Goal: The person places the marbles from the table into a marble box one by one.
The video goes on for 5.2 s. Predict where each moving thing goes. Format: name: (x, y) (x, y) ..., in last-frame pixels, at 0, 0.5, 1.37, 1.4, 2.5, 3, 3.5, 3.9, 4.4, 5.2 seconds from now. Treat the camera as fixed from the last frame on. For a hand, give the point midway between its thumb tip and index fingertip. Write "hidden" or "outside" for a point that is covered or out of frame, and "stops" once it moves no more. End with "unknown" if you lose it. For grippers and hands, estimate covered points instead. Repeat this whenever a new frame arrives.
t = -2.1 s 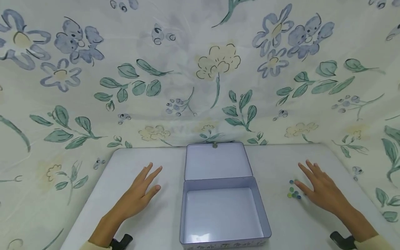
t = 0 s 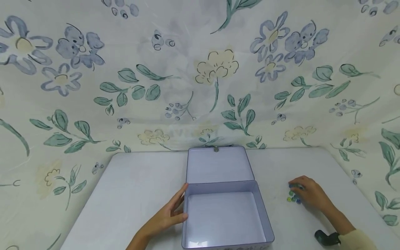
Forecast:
blue glass marble: (291, 185) (290, 185) (293, 182) (293, 181) (274, 170) (252, 169) (233, 169) (218, 175) (209, 181) (204, 195)
right hand: (279, 186) (279, 187) (281, 182) (282, 182) (263, 169) (241, 168) (222, 169) (207, 175) (199, 181) (193, 196)

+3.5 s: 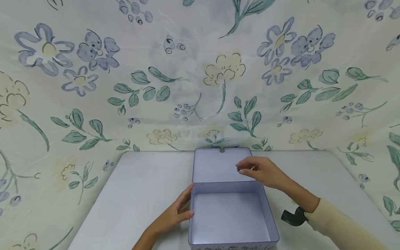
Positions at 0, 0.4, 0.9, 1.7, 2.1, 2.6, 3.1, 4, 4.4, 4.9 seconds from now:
blue glass marble: (239, 169) (224, 174) (214, 179) (209, 193) (206, 200) (208, 204) (210, 206) (236, 211) stops
right hand: (228, 169) (214, 174) (205, 180) (200, 194) (199, 201) (200, 206) (202, 209) (201, 204) (210, 196) (242, 182)

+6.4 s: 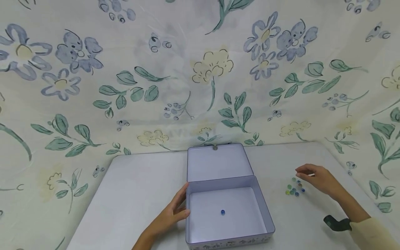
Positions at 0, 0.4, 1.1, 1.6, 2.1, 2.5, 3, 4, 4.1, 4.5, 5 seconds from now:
green glass marble: (294, 179) (294, 179) (293, 180) (293, 180) (293, 180) (294, 177) (293, 170) (277, 161) (275, 161) (269, 160) (257, 160)
right hand: (284, 172) (284, 177) (283, 181) (283, 181) (282, 180) (283, 178) (281, 172) (266, 162) (265, 162) (258, 161) (246, 161)

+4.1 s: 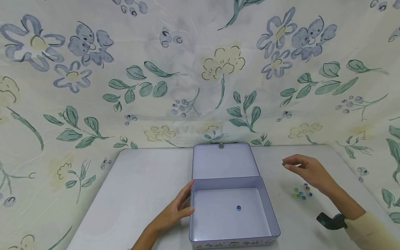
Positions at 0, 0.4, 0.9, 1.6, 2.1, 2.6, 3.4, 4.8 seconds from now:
green glass marble: (284, 163) (278, 162) (265, 162) (248, 170) (236, 173) (226, 179) (217, 186) (213, 199)
right hand: (272, 163) (266, 162) (253, 162) (237, 170) (226, 175) (216, 180) (207, 187) (204, 200)

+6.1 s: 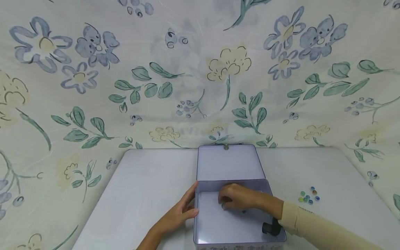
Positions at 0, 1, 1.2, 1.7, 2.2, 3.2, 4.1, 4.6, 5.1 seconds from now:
green glass marble: (223, 204) (241, 215) stops
right hand: (211, 204) (242, 177) (258, 172) (288, 168) (298, 177) (299, 185) (299, 189) (299, 188) (299, 183)

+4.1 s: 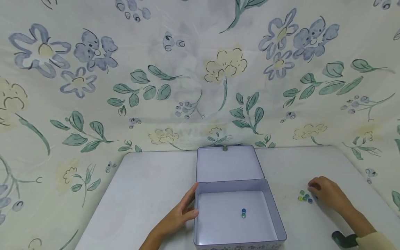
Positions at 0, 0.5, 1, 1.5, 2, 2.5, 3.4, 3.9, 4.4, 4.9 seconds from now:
dark blue glass marble: (310, 186) (311, 185) (310, 180) (300, 173) (298, 171) (292, 171) (273, 174) (260, 177) (247, 177) (239, 179)
right hand: (297, 187) (298, 186) (297, 181) (287, 174) (285, 172) (280, 172) (260, 175) (249, 178) (236, 178) (227, 180)

